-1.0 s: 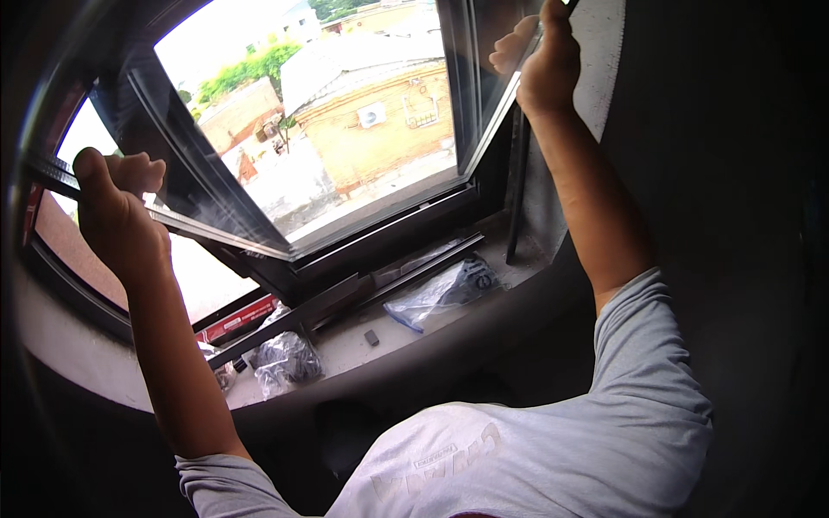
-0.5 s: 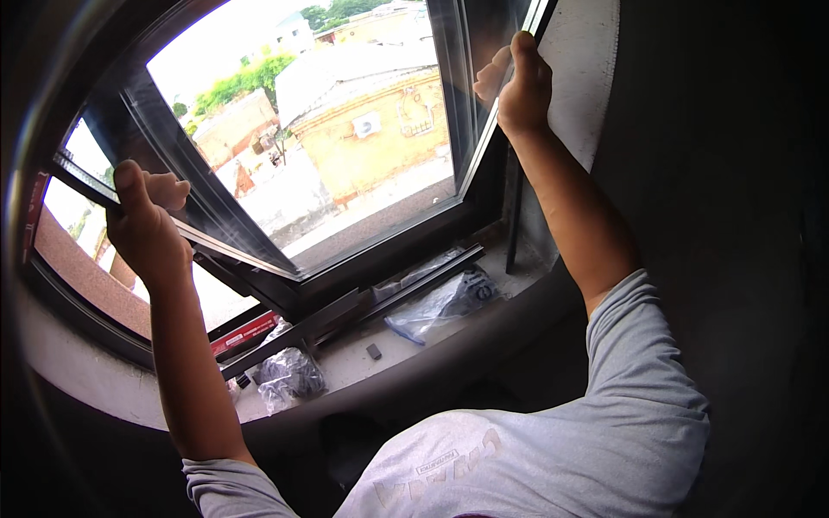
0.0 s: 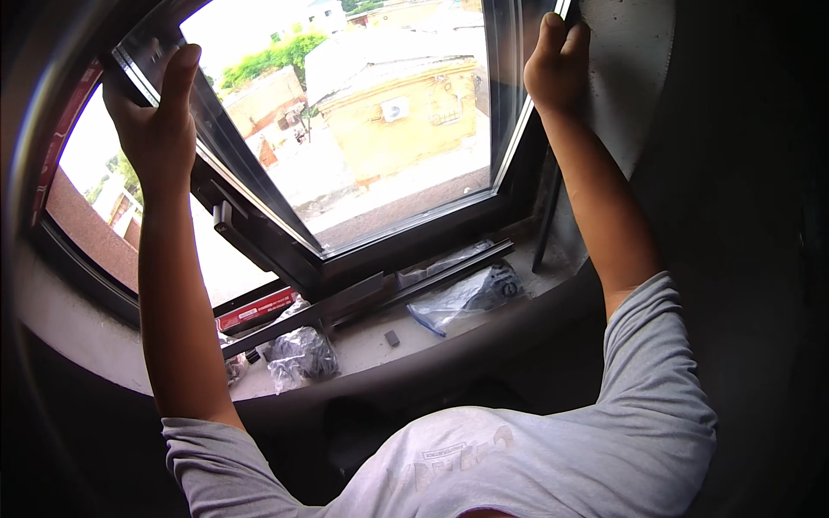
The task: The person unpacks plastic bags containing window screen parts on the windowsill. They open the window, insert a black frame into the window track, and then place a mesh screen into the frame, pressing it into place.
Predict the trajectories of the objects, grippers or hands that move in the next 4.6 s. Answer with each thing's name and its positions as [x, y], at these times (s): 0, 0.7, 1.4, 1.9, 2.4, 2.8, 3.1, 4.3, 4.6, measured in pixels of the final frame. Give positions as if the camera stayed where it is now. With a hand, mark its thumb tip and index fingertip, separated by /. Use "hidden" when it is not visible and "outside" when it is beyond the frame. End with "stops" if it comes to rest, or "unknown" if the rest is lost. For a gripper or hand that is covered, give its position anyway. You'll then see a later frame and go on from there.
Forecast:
clear glass window pane: [363, 110] [345, 74] [349, 73] [312, 98] stops
small dark spacer block: [391, 338] [391, 338] [391, 338] [391, 338] [390, 337] [327, 226] [262, 80] [255, 73] [178, 51]
left hand: [202, 58]/[155, 42] [214, 30]/[121, 42] [259, 61]/[210, 27] [260, 60]/[229, 35] unknown
right hand: [548, 19]/[551, 33] [500, 10]/outside [414, 42]/[439, 7] [413, 97]/[421, 81] [390, 339]/[394, 325] [280, 82]/[278, 95] [273, 65]/[267, 86] outside outside

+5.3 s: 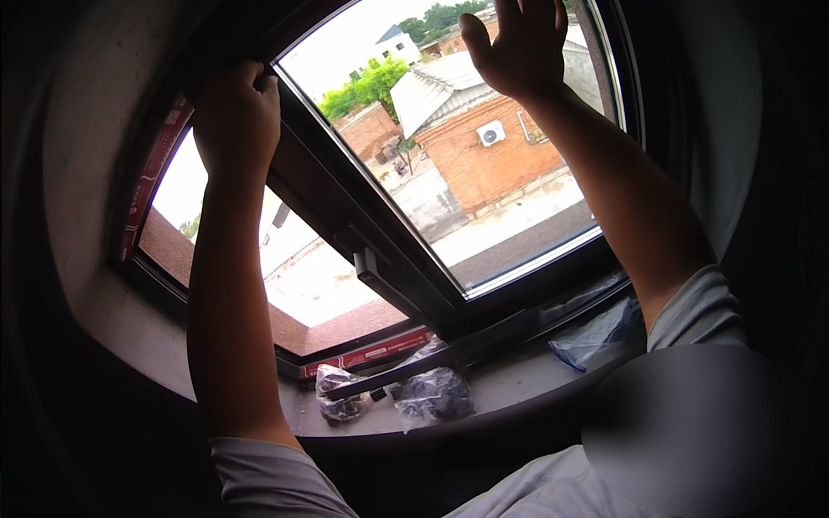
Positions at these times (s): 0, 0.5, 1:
left hand: [267, 76]/[257, 69] [265, 77]/[258, 73] [337, 112]/[341, 88]
right hand: [474, 20]/outside [474, 26]/outside [484, 72]/[504, 19]

